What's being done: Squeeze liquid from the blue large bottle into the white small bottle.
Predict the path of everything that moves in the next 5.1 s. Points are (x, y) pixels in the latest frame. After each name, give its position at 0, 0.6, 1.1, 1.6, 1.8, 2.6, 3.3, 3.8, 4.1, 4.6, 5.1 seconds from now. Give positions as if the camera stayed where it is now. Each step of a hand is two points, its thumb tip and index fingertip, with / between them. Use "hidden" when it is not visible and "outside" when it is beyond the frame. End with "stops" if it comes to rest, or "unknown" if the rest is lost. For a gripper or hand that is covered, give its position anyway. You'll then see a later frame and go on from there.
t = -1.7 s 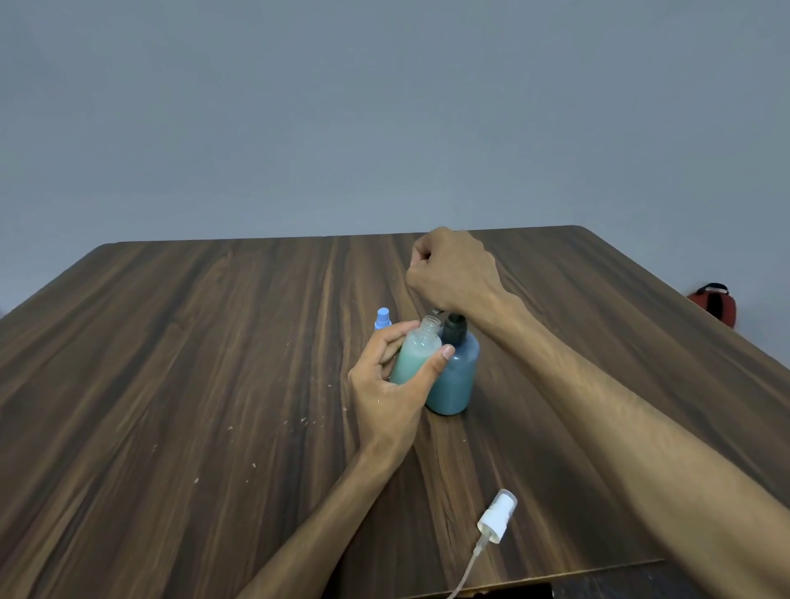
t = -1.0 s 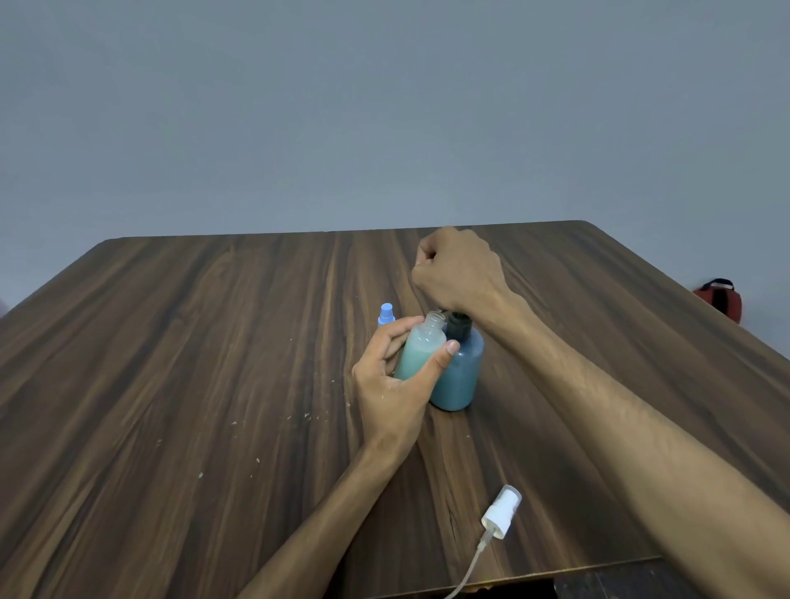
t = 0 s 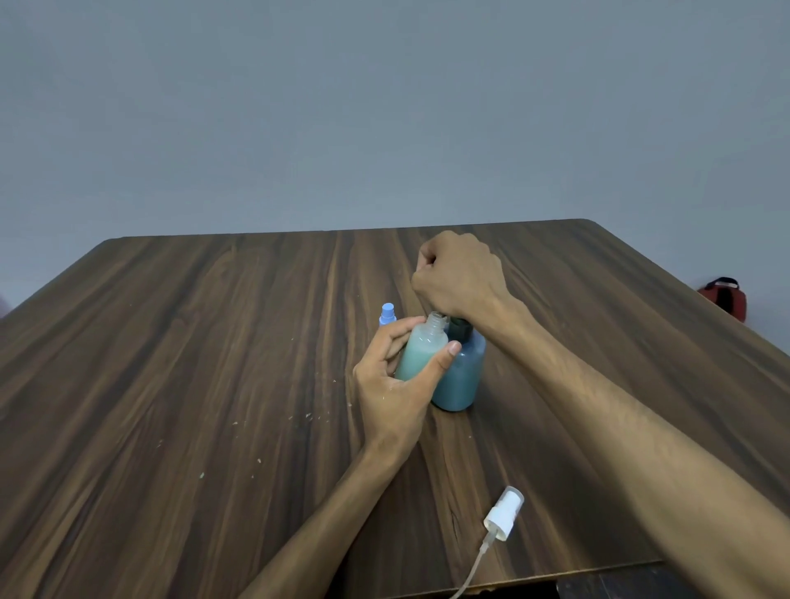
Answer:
right hand: (431, 279)/(426, 287) (437, 272)/(430, 279) (435, 270)/(428, 276) (434, 276)/(428, 284) (436, 265)/(433, 274) (435, 271)/(435, 283) (436, 266)/(440, 276) (435, 274)/(437, 282) (436, 271)/(438, 278) (432, 275)/(432, 282) (438, 267)/(440, 276)

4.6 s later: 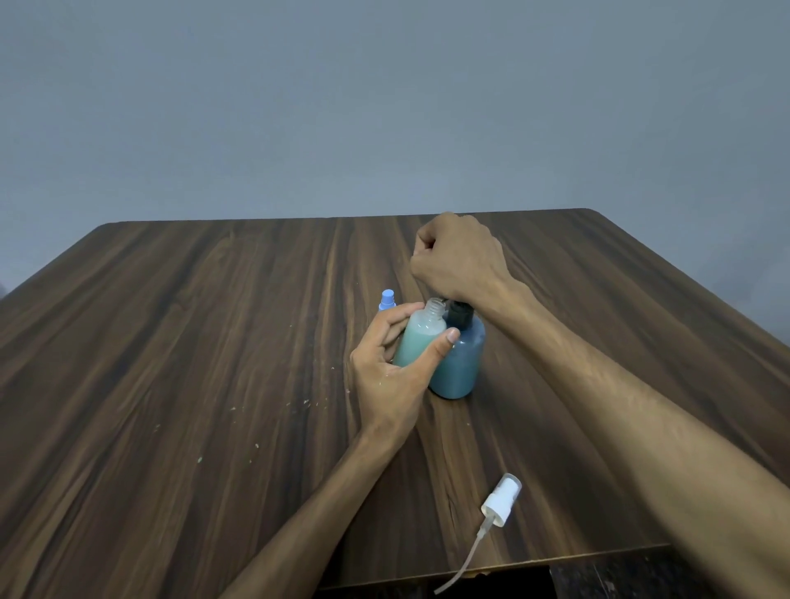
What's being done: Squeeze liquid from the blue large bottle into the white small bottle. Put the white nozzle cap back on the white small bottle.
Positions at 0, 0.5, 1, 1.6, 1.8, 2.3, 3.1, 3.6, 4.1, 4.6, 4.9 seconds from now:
small clear bottle with turquoise liquid: (420, 336) (420, 338) (424, 337) (416, 341) (421, 343) (421, 348) (415, 348) (411, 344) (408, 342) stops
white spray nozzle cap with tube: (500, 501) (500, 501) (500, 501) (500, 501) (497, 491) (544, 209) (420, 287) (422, 293) (420, 289) (414, 285) (417, 291)
left hand: (446, 332)/(418, 309) (448, 333)/(420, 309) (448, 331)/(420, 308) (444, 332)/(414, 314) (448, 336)/(419, 315) (446, 337)/(416, 318) (441, 332)/(410, 308) (436, 327)/(405, 305) (436, 324)/(406, 303) (430, 326)/(401, 303) (431, 328)/(401, 307)
right hand: (433, 262)/(433, 269) (439, 254)/(441, 263) (470, 235)/(454, 239) (453, 469)/(497, 448) (476, 478)/(494, 477) (562, 198)/(561, 177) (424, 283)/(411, 254) (428, 290)/(414, 271) (412, 299)/(410, 258) (407, 303)/(406, 251) (422, 307)/(410, 266)

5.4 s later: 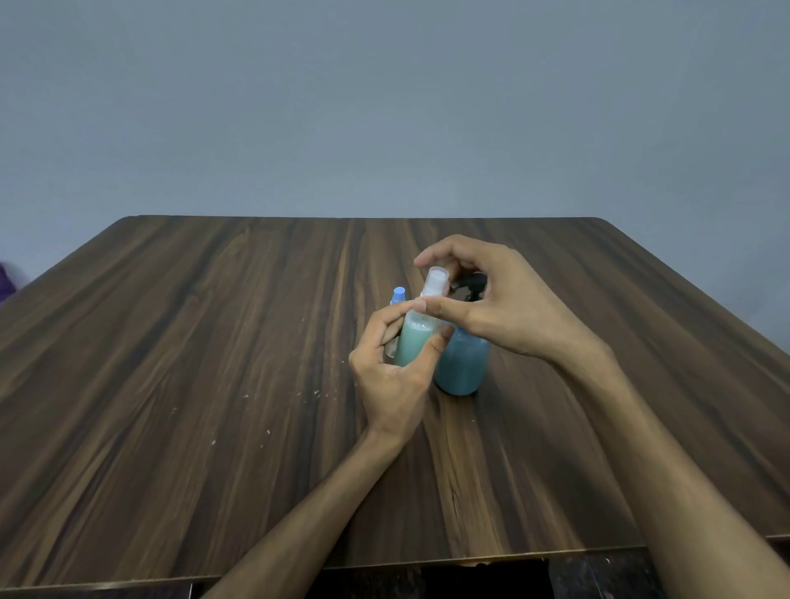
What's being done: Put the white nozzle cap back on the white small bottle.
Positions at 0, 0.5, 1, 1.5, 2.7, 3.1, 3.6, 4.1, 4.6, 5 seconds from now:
white spray nozzle cap with tube: (433, 289) (431, 288) (428, 288) (429, 285) (435, 293) (429, 294) (421, 295) (420, 309) (415, 314) (411, 312)
left hand: (441, 328)/(415, 307) (440, 328)/(418, 308) (440, 327)/(416, 308) (438, 326)/(417, 306) (448, 328)/(423, 307) (446, 331)/(418, 309) (440, 331)/(415, 317) (438, 336)/(411, 319) (432, 343)/(404, 325) (431, 341)/(401, 324)
right hand: (417, 304)/(418, 267) (413, 308)/(415, 256) (413, 306)/(413, 290) (410, 310)/(428, 300) (423, 310)/(421, 299) (414, 311)/(423, 306) (404, 310)/(424, 307) (440, 287)/(451, 243) (448, 356)/(451, 299) (431, 350)/(452, 300)

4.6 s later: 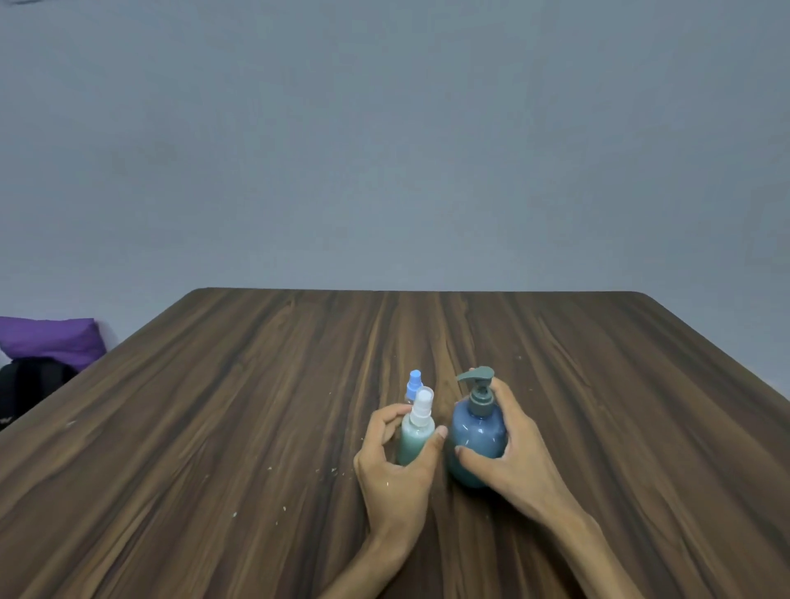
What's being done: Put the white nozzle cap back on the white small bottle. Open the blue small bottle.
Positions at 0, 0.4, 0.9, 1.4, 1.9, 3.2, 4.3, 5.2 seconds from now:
small clear bottle with turquoise liquid: (415, 441) (417, 440) (382, 427) (333, 391) (326, 391) (320, 397) stops
white spray nozzle cap with tube: (422, 406) (419, 404) (381, 392) (331, 363) (322, 360) (316, 365) stops
large blue pump bottle: (476, 437) (473, 437) (440, 439) stops
small clear spray bottle with blue cap: (413, 398) (413, 398) (413, 398) (413, 398) (413, 398) (390, 435) (388, 456) (395, 455)
left hand: (445, 432)/(416, 412) (444, 429)/(414, 411) (406, 412)/(378, 401) (356, 384)/(330, 374) (346, 384)/(321, 374) (398, 423)/(392, 414) (413, 437)/(388, 448) (399, 432)/(392, 432)
right hand: (457, 449)/(462, 389) (442, 439)/(465, 389) (410, 438)/(439, 387) (405, 446)/(429, 394) (411, 440)/(432, 393) (441, 444)/(444, 453) (382, 475)/(409, 488) (384, 474)/(417, 484)

